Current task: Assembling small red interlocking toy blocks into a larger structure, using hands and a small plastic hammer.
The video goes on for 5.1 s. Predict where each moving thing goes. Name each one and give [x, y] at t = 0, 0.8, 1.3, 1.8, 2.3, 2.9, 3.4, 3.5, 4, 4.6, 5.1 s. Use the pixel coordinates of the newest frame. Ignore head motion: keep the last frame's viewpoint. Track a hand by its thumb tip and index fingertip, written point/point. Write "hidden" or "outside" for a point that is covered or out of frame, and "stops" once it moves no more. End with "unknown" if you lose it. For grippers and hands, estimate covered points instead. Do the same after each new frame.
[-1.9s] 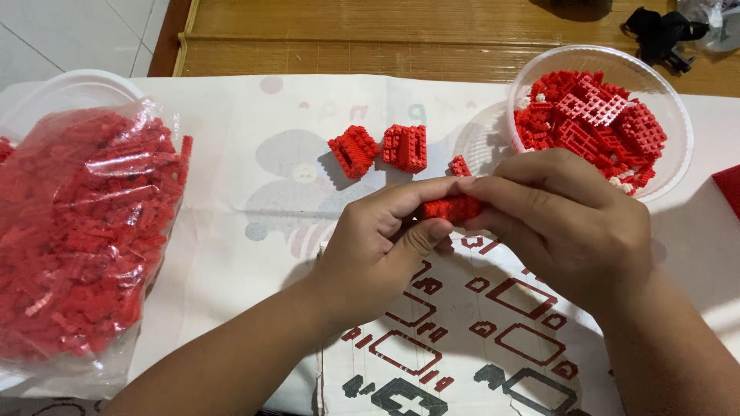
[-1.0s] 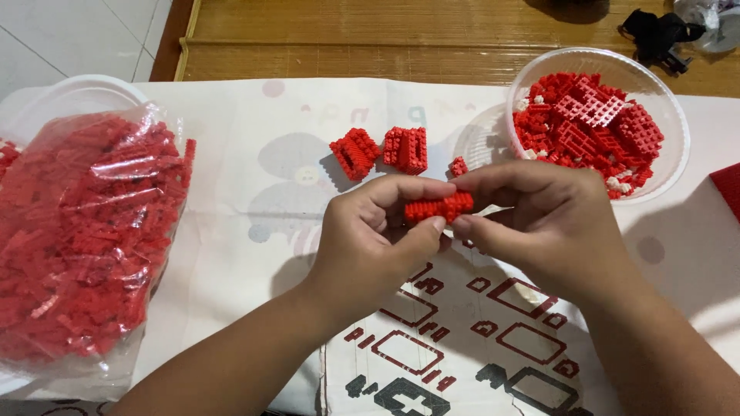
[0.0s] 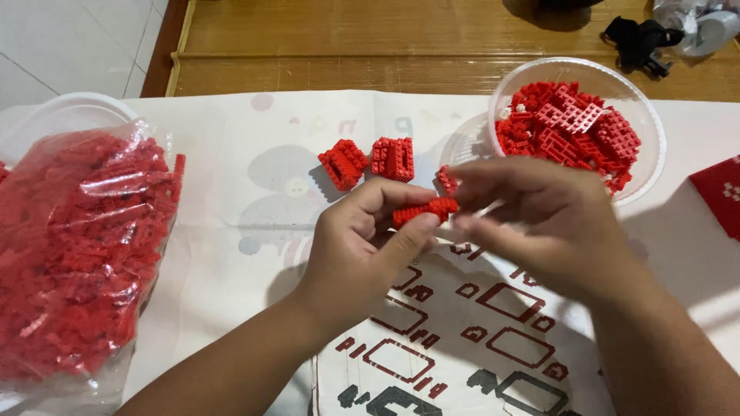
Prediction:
small red brick: hidden hidden hidden [460, 214] [437, 204] [439, 211] [444, 214] [444, 213] [451, 207] stops
left hand: [431, 220]/[433, 199] [427, 207]/[444, 197] [427, 209]/[442, 196] [431, 215]/[446, 193] [438, 225]/[441, 200] [430, 215]/[435, 200] [433, 215]/[447, 199] [431, 216]/[446, 194] stops
right hand: [462, 225]/[450, 181] [541, 127]/[527, 118] [548, 97]/[549, 107] [465, 214]/[462, 206] [447, 209]/[447, 192] [441, 223]/[426, 191] [447, 231]/[436, 192] [447, 230]/[435, 189] [458, 227]/[449, 184] [456, 229]/[449, 186] [452, 230]/[448, 192]

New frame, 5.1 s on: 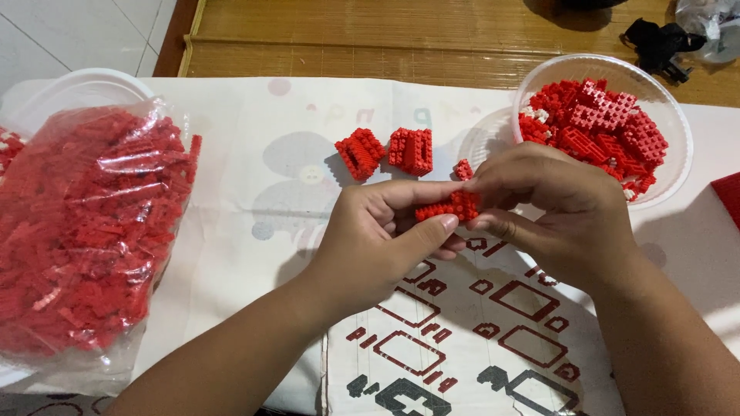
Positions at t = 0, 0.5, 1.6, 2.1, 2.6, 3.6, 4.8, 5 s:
long red block assembly: [446, 208] [445, 209] [441, 213] [444, 203] [439, 200] [435, 208] [427, 184] [424, 179]
clear plastic bowl of red blocks: [602, 132] [602, 132] [602, 132] [602, 132] [602, 132] [602, 132] [602, 132] [621, 119]
left hand: [455, 222]/[468, 184] [453, 218]/[468, 185] [455, 220]/[463, 196] [456, 214]/[462, 168] [452, 213]/[455, 187] [457, 217]/[459, 175] [424, 186]/[439, 172] [422, 180]/[435, 166]
right hand: [471, 226]/[469, 187] [467, 224]/[472, 191] [461, 228]/[463, 201] [467, 233]/[465, 181] [460, 225]/[457, 189] [453, 226]/[456, 203] [548, 174]/[571, 162] [508, 221]/[518, 223]

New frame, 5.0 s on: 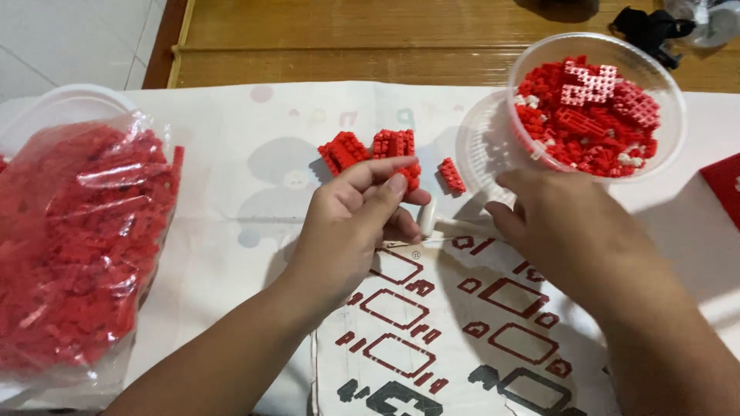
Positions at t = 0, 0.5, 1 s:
long red block assembly: [405, 178] [409, 183] [414, 194]
small red brick: [521, 187] [513, 189] [506, 191]
right hand: [493, 216]/[504, 218] [524, 187]/[537, 219] [490, 193]/[496, 188]

